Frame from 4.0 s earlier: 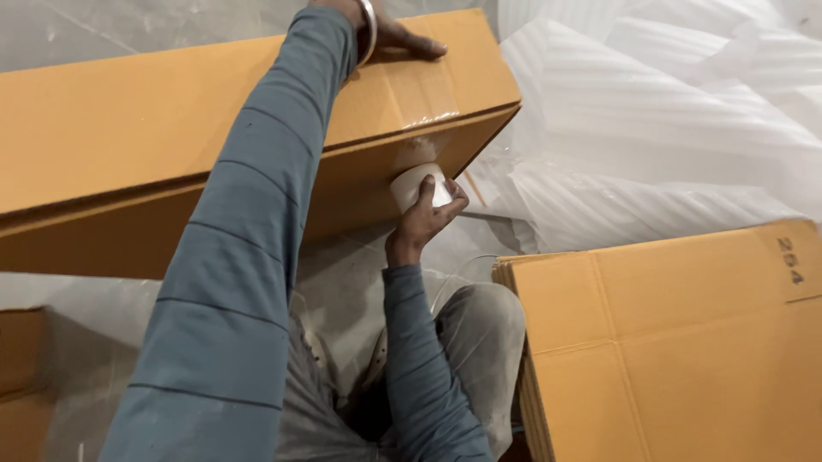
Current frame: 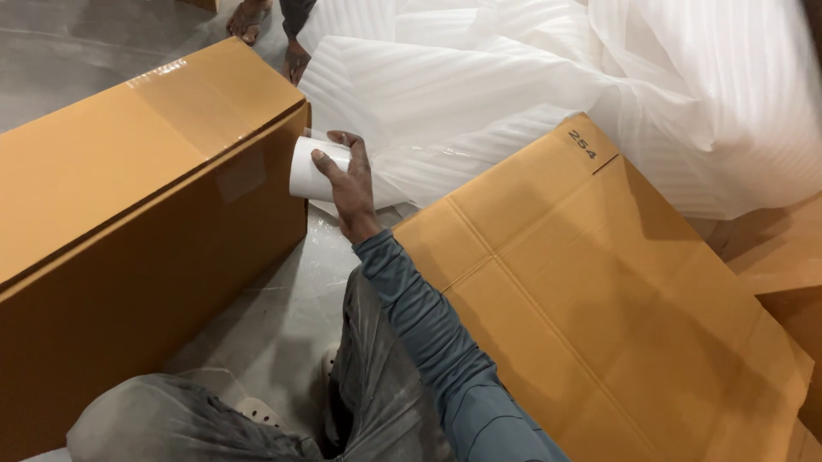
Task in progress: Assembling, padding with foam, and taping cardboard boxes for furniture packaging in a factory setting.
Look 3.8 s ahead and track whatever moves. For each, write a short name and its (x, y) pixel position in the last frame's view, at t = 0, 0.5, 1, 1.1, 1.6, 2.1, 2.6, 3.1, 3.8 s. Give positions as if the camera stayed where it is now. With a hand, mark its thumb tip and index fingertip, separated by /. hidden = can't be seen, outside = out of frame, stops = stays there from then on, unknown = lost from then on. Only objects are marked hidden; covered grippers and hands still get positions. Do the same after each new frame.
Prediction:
taped cardboard box: hidden hidden (95, 256) (125, 237) (150, 205) (192, 175) (177, 178) stops
roll of clear packing tape: (319, 169) (317, 172) (326, 145) (328, 143) (323, 131) (238, 141) (86, 210) (110, 269) (121, 262)
right hand: (317, 153)/(330, 136) (314, 156)/(326, 139) (325, 134)/(342, 116) (322, 130)/(340, 112) (321, 127)/(340, 105) (236, 146)/(251, 105) (90, 226)/(39, 139) (100, 285)/(73, 146) (130, 290)/(128, 168)

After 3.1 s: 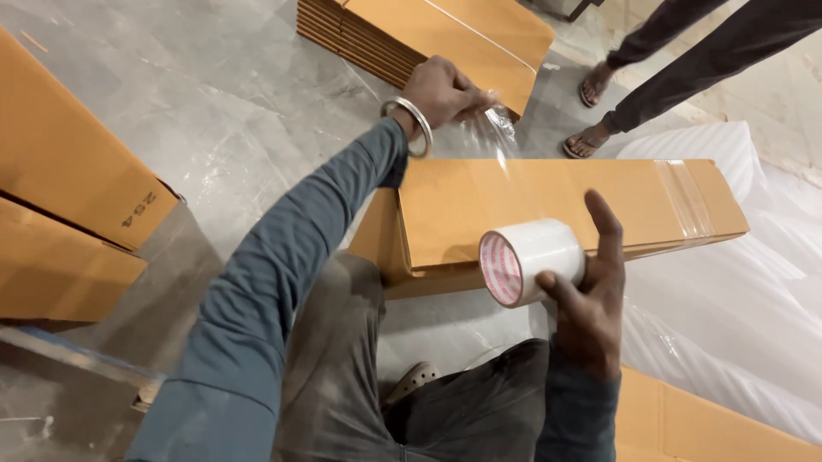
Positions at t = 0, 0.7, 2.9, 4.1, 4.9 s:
taped cardboard box: (565, 212) (565, 212) (565, 212) (540, 240) (559, 205)
roll of clear packing tape: (530, 262) (524, 258) (497, 261) (497, 236) (480, 264)
left hand: (491, 106)/(479, 114) (469, 154)/(452, 167) (536, 169)/(557, 136) (421, 272)/(441, 202) (448, 215)/(449, 162)
right hand: (533, 271)/(589, 193) (537, 287)/(573, 215) (486, 290)/(517, 238) (491, 251)/(517, 204) (491, 243)/(488, 247)

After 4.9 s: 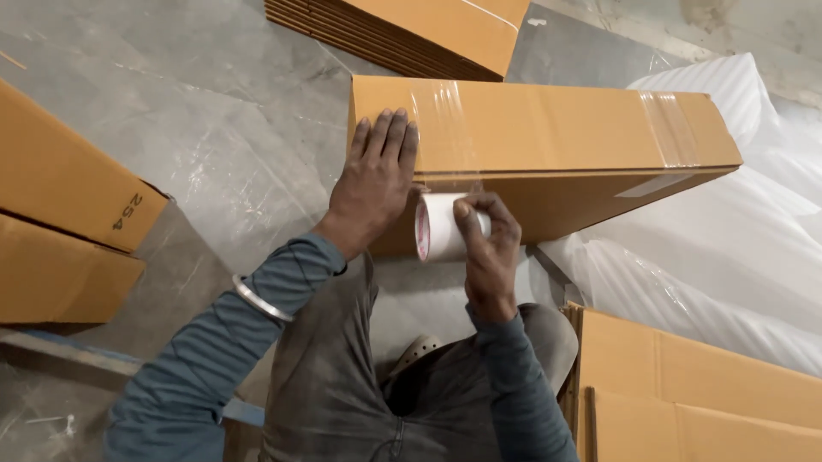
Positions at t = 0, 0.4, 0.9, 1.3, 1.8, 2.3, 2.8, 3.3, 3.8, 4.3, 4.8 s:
taped cardboard box: (533, 154) (534, 159) (538, 160) (538, 160) (538, 160) (538, 160) (540, 156) (546, 164) (556, 166) (541, 187) (536, 190)
roll of clear packing tape: (451, 227) (433, 230) hidden hidden hidden (470, 242) (431, 214) (430, 219) (441, 227) (431, 241) (447, 237)
left hand: (417, 178)/(409, 121) (417, 186)/(411, 127) (456, 215)/(460, 203) (457, 213)/(452, 209) (464, 201)/(460, 200) (489, 159)/(483, 159) (488, 94)/(434, 71) (487, 105)/(430, 78) (492, 111)/(454, 95) (490, 118)/(439, 108) (490, 121)/(432, 111)
right hand: (459, 204)/(458, 209) (432, 212)/(431, 215) (437, 224)/(454, 202) (445, 222)/(440, 218) (456, 213)/(448, 221) (494, 243)/(499, 232) (424, 207)/(445, 209) (413, 209)/(438, 210) (437, 223)/(458, 226) (425, 237)/(443, 239) (444, 234)/(468, 236)

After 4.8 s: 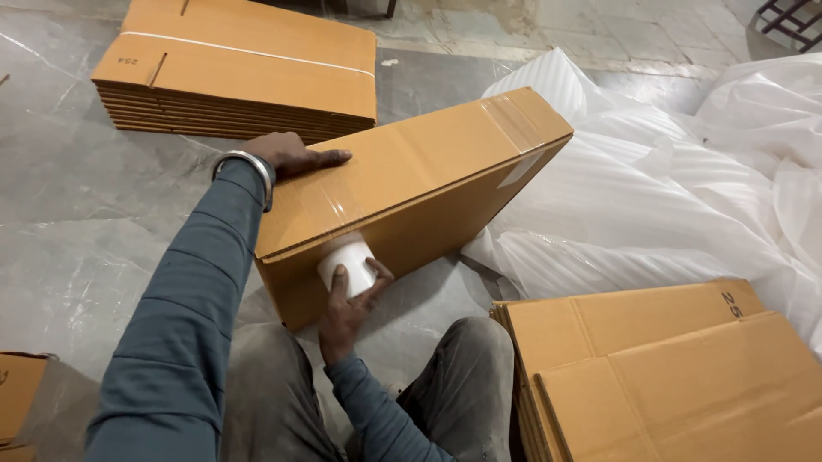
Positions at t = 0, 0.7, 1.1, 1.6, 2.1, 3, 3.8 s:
taped cardboard box: (411, 199) (173, 195) (8, 219) outside outside hidden hidden
roll of clear packing tape: (348, 268) (271, 269) (217, 193) (280, 202) (311, 215) (361, 235) hidden
untaped folding cardboard box: (687, 398) (687, 398) (687, 398) (687, 398) (687, 398) (687, 398) (758, 435)
left hand: (347, 157)/(301, 165) (95, 279)/(102, 281) (97, 269)/outside (188, 232)/(183, 196) outside (511, 320)/(520, 274) (553, 361)/(610, 360)
right hand: (344, 266)/(366, 259) (268, 276)/(268, 250) (211, 205)/(210, 181) (277, 196)/(283, 177) (307, 207)/(314, 190) (357, 240)/(368, 213) (440, 265)/(451, 240)

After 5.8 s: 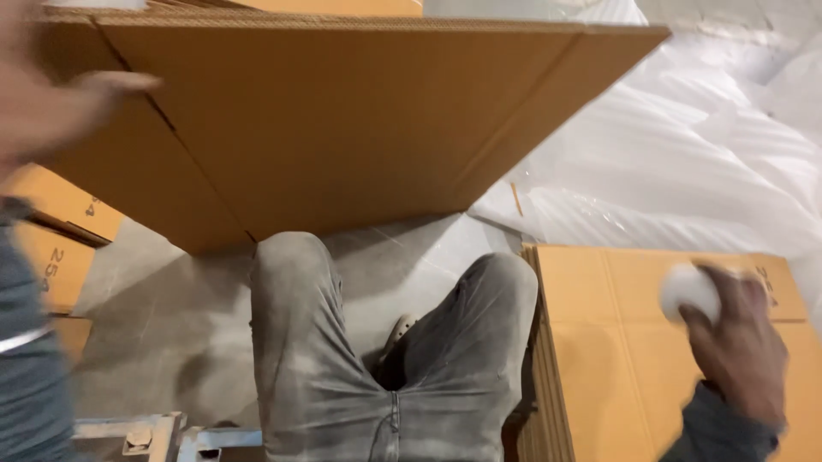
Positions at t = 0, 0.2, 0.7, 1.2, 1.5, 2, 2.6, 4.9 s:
roll of clear packing tape: (690, 294) (669, 385) hidden hidden hidden hidden hidden (709, 408)
untaped folding cardboard box: (334, 128) (338, 131) (261, 144) (228, 134) (249, 142) (317, 130) (336, 97) (350, 136)
left hand: (237, 99)/outside (353, 106)/(334, 21) (423, 157)/(424, 104) (401, 160)/(393, 126) (403, 133)/(397, 145) (278, 151)/(266, 139) (119, 14)/outside unknown
right hand: (682, 306)/(706, 268) (665, 384)/(717, 342) (519, 144)/(515, 76) (441, 58)/(437, 60) (439, 77)/(436, 68) (506, 6)/(509, 7) outside (554, 149)/(573, 133)

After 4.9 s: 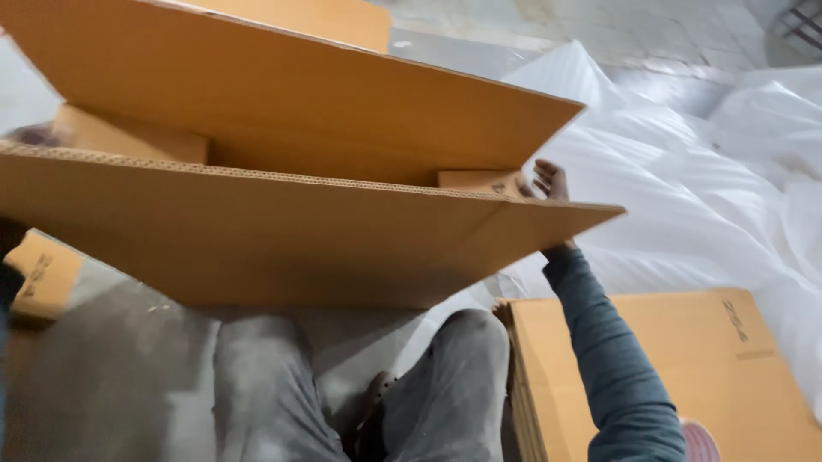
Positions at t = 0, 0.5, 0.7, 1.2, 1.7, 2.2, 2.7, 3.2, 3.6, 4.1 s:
untaped folding cardboard box: (315, 180) (307, 166) (295, 175) (311, 188) (305, 186) (335, 194) (317, 196) (307, 208) (294, 202) (290, 193)
right hand: (521, 179)/(539, 162) (598, 180)/(570, 181) (575, 156)/(543, 164) (519, 159)/(520, 157) (520, 160)/(508, 161) (501, 174)/(506, 154) (488, 172)/(494, 153) (485, 171)/(487, 156) (484, 169)/(501, 152) (398, 94)/(406, 45)

